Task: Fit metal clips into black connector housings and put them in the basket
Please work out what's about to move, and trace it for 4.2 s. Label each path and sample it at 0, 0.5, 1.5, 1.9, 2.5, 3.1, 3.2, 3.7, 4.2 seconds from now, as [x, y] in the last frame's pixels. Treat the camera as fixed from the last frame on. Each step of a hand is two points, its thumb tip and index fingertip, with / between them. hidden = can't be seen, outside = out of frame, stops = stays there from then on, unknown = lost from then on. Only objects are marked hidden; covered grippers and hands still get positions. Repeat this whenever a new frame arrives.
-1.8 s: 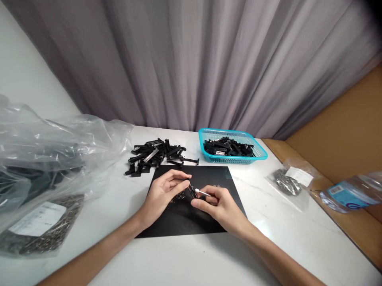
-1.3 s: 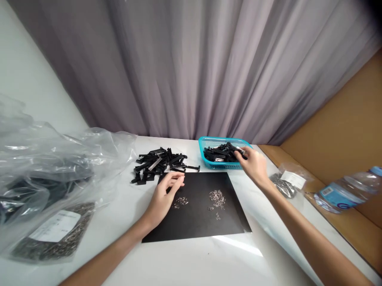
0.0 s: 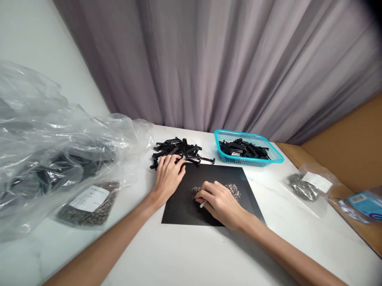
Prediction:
black connector housing: [207, 160] [200, 161] [194, 161] [195, 166] [200, 169] [212, 172] [208, 176] [213, 182] [219, 190]
thin white-tipped tool: [203, 204] [205, 163] [221, 191] [213, 212] [228, 204] [234, 196] [234, 196] [238, 191] [241, 190]
tiny metal clip: hidden hidden hidden hidden [212, 194] [220, 183] [219, 184] [220, 182] [222, 181]
left hand: [184, 165]/[187, 162] [189, 167]/[193, 160] [200, 166]/[200, 164] [202, 167]/[198, 168] [207, 170]/[203, 172] [212, 175]/[216, 174] [206, 172]/[213, 180] [222, 193]/[215, 172] [226, 210]/[221, 177]
right hand: [199, 197]/[197, 199] [207, 166]/[203, 157] [209, 182]/[203, 183] [203, 200]/[200, 200] [217, 195]/[215, 198] [225, 185]/[222, 186] [224, 186]/[221, 188] [226, 185]/[222, 185] [226, 184]/[225, 184]

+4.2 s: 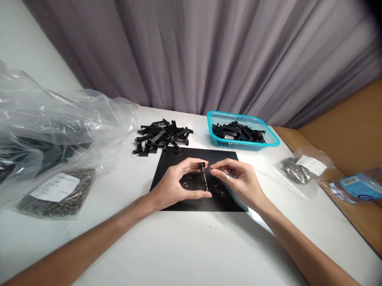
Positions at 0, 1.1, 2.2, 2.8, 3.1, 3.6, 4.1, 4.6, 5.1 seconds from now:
thin white-tipped tool: [227, 176] [226, 179] [228, 177] [225, 186] [224, 185] [219, 183] [215, 187] [216, 183] [218, 185]
tiny metal clip: [208, 168] [207, 170] [207, 170] [206, 179] [206, 180] [206, 184] hidden hidden hidden
left hand: [210, 198]/[207, 164] [212, 199]/[208, 166] [212, 200]/[209, 167] [208, 191]/[205, 158] [209, 192]/[205, 157] [202, 188]/[204, 157] [201, 189]/[206, 160] [203, 189]/[205, 158] [204, 191]/[207, 161]
right hand: [212, 171]/[211, 171] [212, 172]/[210, 173] [212, 174]/[210, 171] [212, 182]/[207, 181] [213, 181]/[209, 184] [211, 183]/[209, 184] [208, 192]/[204, 194] [206, 188]/[206, 190] [207, 192]/[205, 195]

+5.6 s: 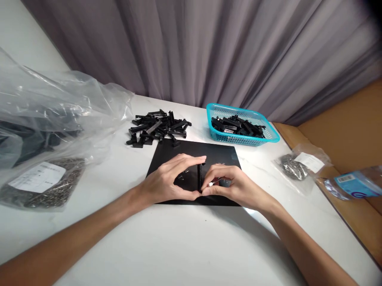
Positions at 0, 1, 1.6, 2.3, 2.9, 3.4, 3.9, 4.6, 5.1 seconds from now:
black connector housing: [199, 177] [203, 186] [203, 184] [199, 176] [198, 170] [199, 171] [201, 178] [201, 182] [198, 173]
thin white-tipped tool: [213, 184] [213, 192] [212, 189] [214, 183] [211, 181] [212, 181] [212, 191] [212, 188] [214, 175]
left hand: [201, 188]/[210, 160] [205, 198]/[215, 171] [203, 194]/[214, 168] [202, 189]/[208, 157] [199, 181]/[207, 155] [200, 185]/[207, 153] [202, 191]/[212, 160] [201, 191]/[213, 167] [200, 188]/[203, 157]
right hand: [203, 193]/[203, 193] [205, 208]/[206, 204] [202, 204]/[205, 199] [207, 180]/[207, 185] [207, 179]/[206, 183] [209, 181]/[207, 187] [211, 193]/[207, 197] [204, 195]/[205, 195] [221, 176]/[212, 181]

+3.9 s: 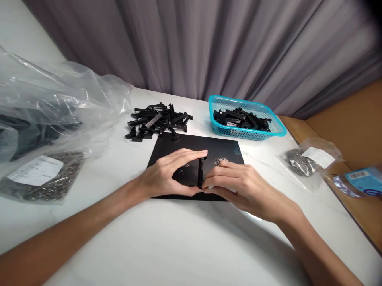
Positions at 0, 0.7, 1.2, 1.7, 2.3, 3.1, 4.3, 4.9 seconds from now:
black connector housing: [201, 172] [200, 177] [197, 167] [186, 145] [188, 150] [194, 159] [197, 165] [197, 165]
thin white-tipped tool: [211, 187] [212, 183] [214, 170] [206, 184] [211, 185] [214, 169] stops
left hand: [201, 186]/[211, 154] [200, 186]/[213, 161] [199, 183]/[202, 151] [194, 157]/[187, 133] [196, 165]/[191, 137] [197, 173]/[197, 144] [198, 182]/[203, 148] [198, 181]/[202, 147]
right hand: [211, 188]/[206, 192] [203, 190]/[205, 191] [221, 171]/[212, 176] [205, 185]/[192, 173] [207, 184]/[195, 177] [206, 173]/[202, 170] [208, 172]/[210, 174] [202, 175]/[205, 176]

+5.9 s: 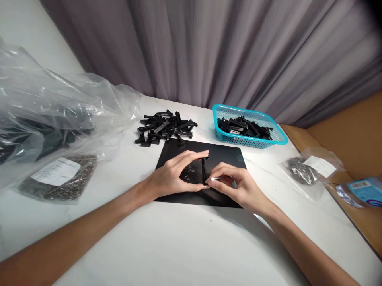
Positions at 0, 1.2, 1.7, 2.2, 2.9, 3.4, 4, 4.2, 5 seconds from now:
black connector housing: [204, 171] [205, 173] [205, 176] [204, 173] [197, 161] [197, 160] [196, 159] [196, 160] [203, 168]
thin white-tipped tool: [215, 179] [215, 184] [214, 176] [214, 175] [222, 201] [203, 186] [213, 221] [215, 224] [219, 173]
left hand: [204, 184]/[211, 155] [205, 188]/[212, 157] [204, 185]/[217, 161] [203, 183]/[211, 156] [201, 175]/[199, 147] [200, 173]/[199, 146] [201, 174]/[199, 147] [200, 174]/[199, 146] [205, 182]/[210, 151]
right hand: [208, 182]/[208, 187] [210, 187]/[206, 190] [205, 191]/[208, 184] [208, 189]/[206, 181] [217, 220]/[211, 208] [199, 190]/[200, 189] [216, 218]/[199, 215] [213, 220]/[199, 216] [211, 177]/[212, 177]

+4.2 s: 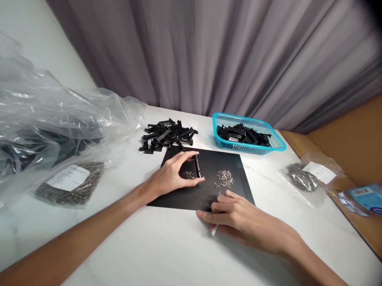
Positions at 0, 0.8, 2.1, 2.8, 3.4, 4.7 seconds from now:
black connector housing: [197, 166] [203, 174] [205, 179] [209, 185] [207, 179] [209, 185]
thin white-tipped tool: [215, 230] [218, 179] [213, 193] [216, 191] [218, 191] [220, 199]
left hand: [201, 179]/[199, 153] [205, 188]/[209, 158] [206, 191]/[215, 165] [210, 196]/[219, 173] [210, 192]/[217, 164] [212, 198]/[221, 170]
right hand: [213, 225]/[199, 221] [210, 183]/[212, 183] [213, 192]/[206, 195] [210, 197]/[212, 197] [218, 189]/[213, 193] [220, 198]/[213, 202]

